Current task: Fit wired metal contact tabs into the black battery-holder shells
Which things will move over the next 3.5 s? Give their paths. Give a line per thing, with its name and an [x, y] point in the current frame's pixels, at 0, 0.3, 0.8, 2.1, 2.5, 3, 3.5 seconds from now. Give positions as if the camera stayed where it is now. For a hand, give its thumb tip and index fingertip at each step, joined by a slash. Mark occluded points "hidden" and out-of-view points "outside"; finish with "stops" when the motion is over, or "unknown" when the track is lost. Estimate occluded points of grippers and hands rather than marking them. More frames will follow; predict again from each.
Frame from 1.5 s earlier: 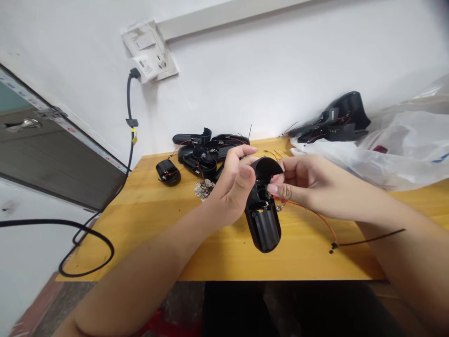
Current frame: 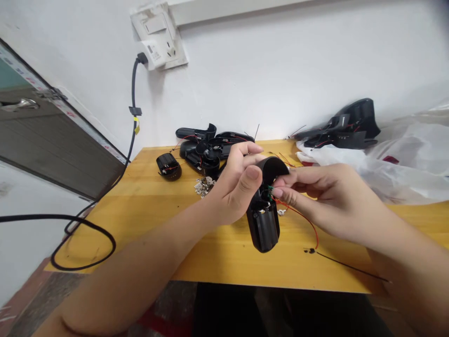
left hand: [259, 168]/[268, 158] [266, 175]/[268, 161] [264, 175]/[269, 160] [264, 178]/[262, 159] [272, 179]/[265, 160] [275, 184]/[267, 160] [277, 190]/[267, 161]
right hand: [274, 195]/[276, 201] [269, 198]/[279, 204] [269, 202]/[281, 209] [284, 199]/[287, 208] [283, 203]/[286, 211] [279, 199]/[285, 207] [276, 197]/[283, 203]

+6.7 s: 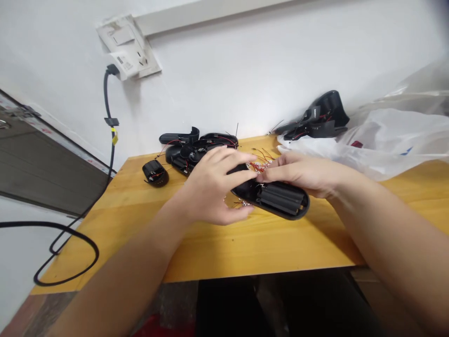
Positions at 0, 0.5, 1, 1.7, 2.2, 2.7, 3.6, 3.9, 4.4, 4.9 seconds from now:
black battery-holder shell with dangling wires: [267, 194] [255, 181] [244, 168] [225, 155] [228, 155] [242, 164] [253, 168] [262, 171] [264, 174] [267, 176]
wired metal contact tab: hidden hidden hidden hidden [267, 141] [254, 166] [257, 173] [256, 166] stops
left hand: [250, 204]/[262, 178] [249, 177]/[223, 129] [252, 188]/[248, 145] [213, 160]/[242, 153] [240, 172]/[243, 154] [250, 180]/[256, 173] [246, 194]/[262, 165] [249, 190]/[261, 154] [250, 192]/[262, 151] [251, 192]/[263, 155]

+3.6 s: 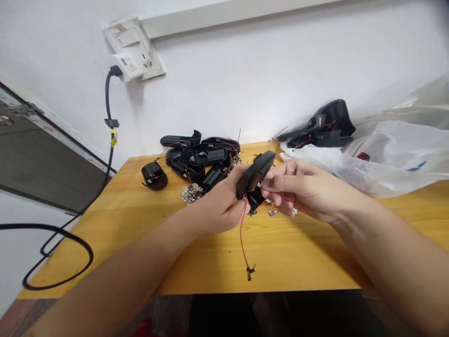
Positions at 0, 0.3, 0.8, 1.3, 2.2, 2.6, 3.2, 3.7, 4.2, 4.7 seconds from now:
black battery-holder shell with dangling wires: [255, 178] [264, 182] [266, 186] [269, 188] [216, 148] [215, 145] [223, 154] [240, 193] [245, 209] [249, 219]
metal contact tab: hidden hidden hidden hidden hidden [237, 203] [259, 165] [261, 154] [242, 175] [248, 179]
left hand: [246, 204]/[264, 175] [250, 201]/[264, 165] [251, 203]/[265, 162] [252, 203]/[265, 166] [237, 175]/[236, 156] [232, 159]/[225, 153] [248, 172]/[217, 154] [260, 181]/[250, 177] [266, 197]/[257, 192] [251, 173]/[247, 198]
right hand: [264, 190]/[269, 201] [263, 190]/[276, 204] [273, 187]/[290, 201] [275, 193]/[287, 204] unknown

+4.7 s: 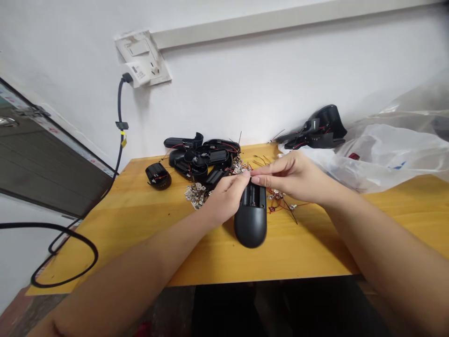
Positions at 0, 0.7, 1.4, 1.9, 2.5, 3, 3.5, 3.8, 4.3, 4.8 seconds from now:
black battery-holder shell with dangling wires: [251, 213] [262, 214] hidden hidden hidden hidden hidden hidden hidden hidden
black battery-holder shell: [211, 159] [211, 159] [211, 159] [211, 159] [208, 159] [207, 159] [221, 160] [248, 186] [247, 194] [246, 196]
metal contact tab: hidden hidden hidden hidden hidden [245, 205] [266, 171] [261, 161] [254, 163] [251, 165]
left hand: [252, 171]/[249, 194] [249, 184]/[246, 197] [230, 172]/[239, 177] [213, 163]/[212, 154] [204, 167]/[197, 152] [196, 160]/[196, 154] [220, 151]/[243, 160] [243, 169]/[269, 197] [236, 198]/[272, 208] [236, 199]/[264, 210]
right hand: [253, 183]/[246, 178] [257, 185]/[264, 187] unknown

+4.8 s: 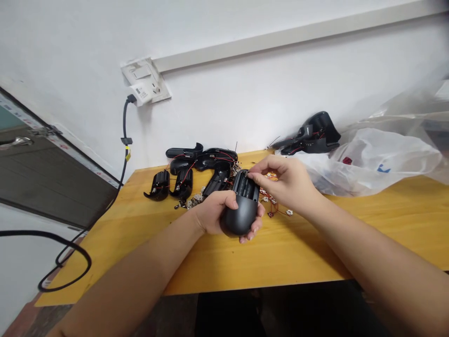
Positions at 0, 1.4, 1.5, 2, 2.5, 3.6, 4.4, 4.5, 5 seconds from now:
black battery-holder shell: [241, 203] [246, 197] [249, 187] [224, 190] [231, 191] [232, 186] [236, 188] [237, 189] [243, 195]
metal contact tab: [247, 173] [255, 169] hidden hidden hidden hidden hidden hidden hidden
wired metal contact tab: hidden hidden hidden [276, 202] [279, 190] [247, 197] [247, 192] [248, 191] [250, 197]
left hand: [233, 206]/[261, 216] [247, 187]/[248, 173] [264, 206]/[244, 168] [220, 189]/[237, 171] [225, 182]/[243, 171] [245, 187]/[240, 183] unknown
right hand: [251, 174]/[252, 175] [256, 169]/[262, 178] [259, 163]/[261, 171] [287, 215]/[287, 209] [286, 195]/[286, 198] [247, 201]/[253, 212] [255, 200]/[258, 211] [255, 200]/[259, 211] [253, 204]/[262, 215]

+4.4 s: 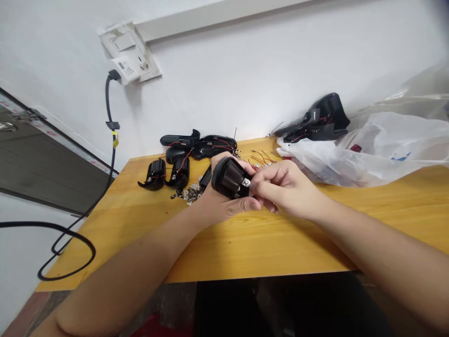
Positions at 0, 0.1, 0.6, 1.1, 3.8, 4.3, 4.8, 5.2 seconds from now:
black battery-holder shell: [232, 178] [232, 178] [241, 184] [248, 191] [354, 184] hidden hidden hidden
black battery-holder shell: [206, 178] [206, 178] [206, 178] [206, 178] hidden [216, 161] [226, 160] [230, 187]
right hand: [253, 191]/[256, 202] [254, 191]/[257, 202] [252, 195]/[261, 207] [253, 201]/[259, 210] [324, 187]/[306, 167] unknown

